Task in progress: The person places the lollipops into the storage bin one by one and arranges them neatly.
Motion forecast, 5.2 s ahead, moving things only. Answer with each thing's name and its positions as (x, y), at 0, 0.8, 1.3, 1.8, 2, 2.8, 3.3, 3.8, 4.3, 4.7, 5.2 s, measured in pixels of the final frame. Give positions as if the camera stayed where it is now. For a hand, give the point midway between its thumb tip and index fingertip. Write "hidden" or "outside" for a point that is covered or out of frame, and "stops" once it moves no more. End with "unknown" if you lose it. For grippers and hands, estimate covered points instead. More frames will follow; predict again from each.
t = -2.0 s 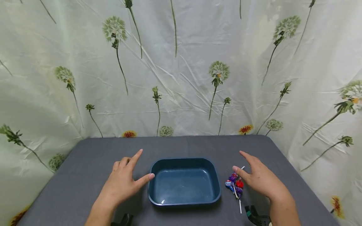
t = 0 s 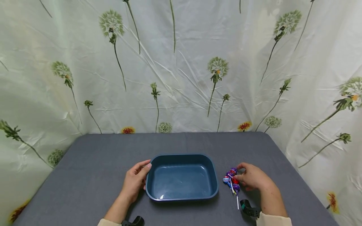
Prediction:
red lollipop: (235, 182) (235, 183) (234, 175) (224, 166) (218, 164) (177, 167) (163, 174) (159, 177) stops
right hand: (235, 175) (233, 175) (234, 167) (223, 159) (217, 157) (173, 160) (159, 167) (155, 172) (155, 173) (155, 175) (155, 176)

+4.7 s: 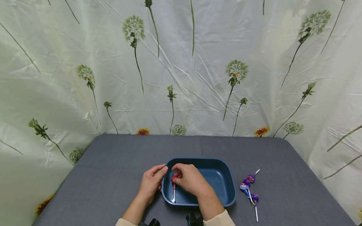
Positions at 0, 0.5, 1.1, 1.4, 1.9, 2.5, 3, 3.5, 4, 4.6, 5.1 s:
right hand: (170, 177) (170, 179) (170, 177) (169, 178) (170, 176) (179, 165) (221, 155) (248, 166) (256, 173) (245, 178) (244, 179)

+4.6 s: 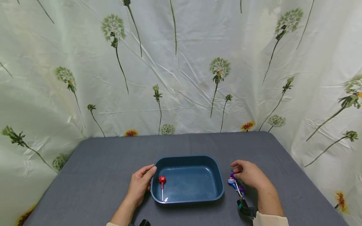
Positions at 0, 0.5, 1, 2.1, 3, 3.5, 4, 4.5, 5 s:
purple lollipop: (233, 176) (232, 176) (233, 176) (209, 164) (172, 178) (169, 180) stops
right hand: (232, 172) (232, 173) (231, 174) (207, 161) (168, 175) (165, 177) stops

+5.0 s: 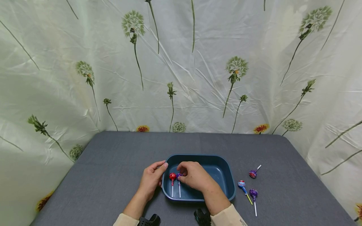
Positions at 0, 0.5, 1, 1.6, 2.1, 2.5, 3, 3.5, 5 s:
purple and pink lollipop: (254, 173) (254, 173) (254, 173) (254, 173) (250, 176) (248, 178) (249, 177) hidden (249, 179)
right hand: (175, 176) (175, 171) (184, 162) (242, 156) (247, 172) (247, 175) stops

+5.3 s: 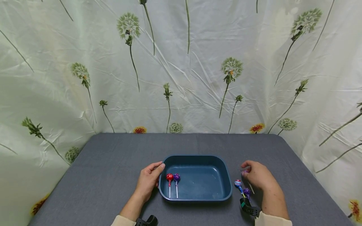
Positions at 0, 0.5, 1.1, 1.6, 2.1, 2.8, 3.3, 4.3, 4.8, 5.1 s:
purple and pink lollipop: (245, 175) (242, 166) (224, 161) (198, 169) (185, 175) (184, 177) stops
right hand: (242, 172) (239, 162) (220, 158) (194, 166) (180, 171) (180, 174) stops

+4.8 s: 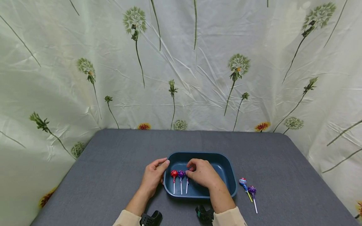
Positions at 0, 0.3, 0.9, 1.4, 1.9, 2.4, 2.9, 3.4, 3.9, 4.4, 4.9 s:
blue lollipop with yellow stick: (243, 183) (243, 183) (243, 183) (243, 183) (243, 183) (243, 183) (242, 184) (241, 182) (241, 171) (239, 164) (217, 165)
right hand: (184, 172) (184, 172) (187, 163) (221, 157) (239, 174) (240, 179) (239, 179) (239, 177) (239, 167) (237, 159) (215, 162)

